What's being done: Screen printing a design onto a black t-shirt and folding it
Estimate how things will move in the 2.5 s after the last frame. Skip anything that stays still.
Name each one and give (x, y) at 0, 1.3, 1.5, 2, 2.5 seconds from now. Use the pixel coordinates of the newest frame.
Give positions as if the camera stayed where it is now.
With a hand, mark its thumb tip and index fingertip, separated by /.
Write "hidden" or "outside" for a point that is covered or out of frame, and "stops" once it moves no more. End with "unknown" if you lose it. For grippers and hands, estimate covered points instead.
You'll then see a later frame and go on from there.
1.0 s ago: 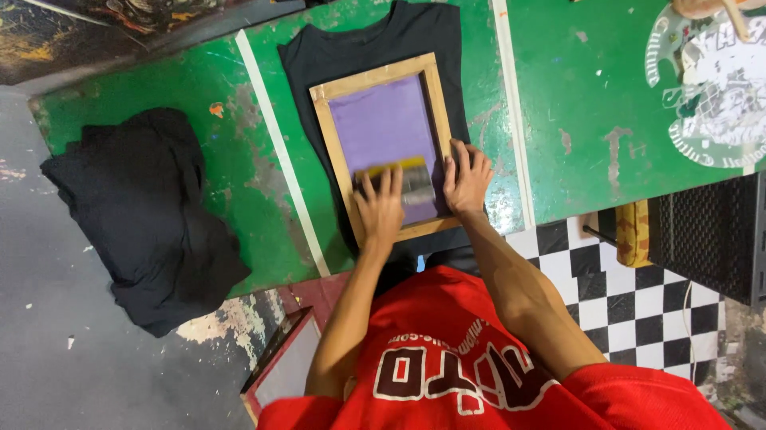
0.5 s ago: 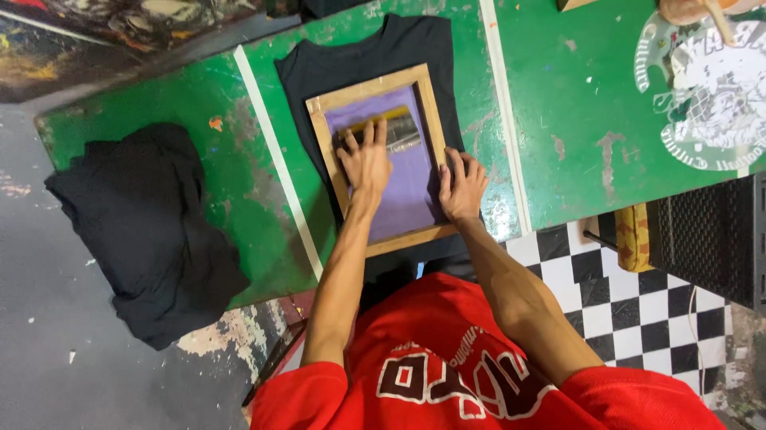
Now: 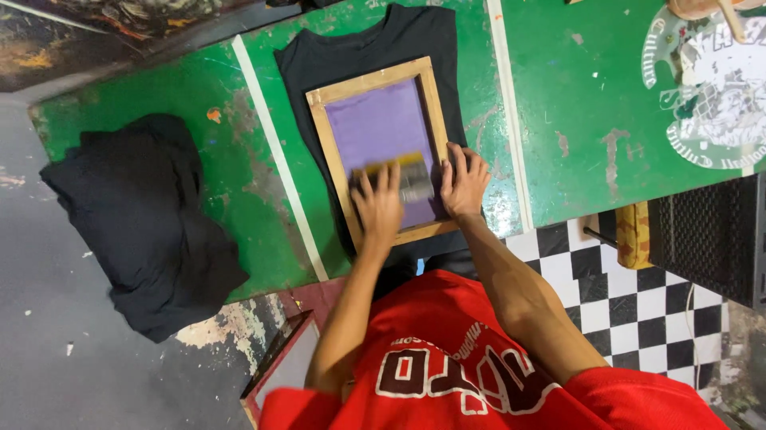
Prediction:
squeegee with yellow blade: (394, 180) (395, 208) (387, 145) (393, 183) (385, 138)
left hand: (390, 196)/(393, 161) (392, 224)/(398, 189) (384, 171)/(390, 133) (387, 198)/(395, 166) (383, 163)/(389, 124)

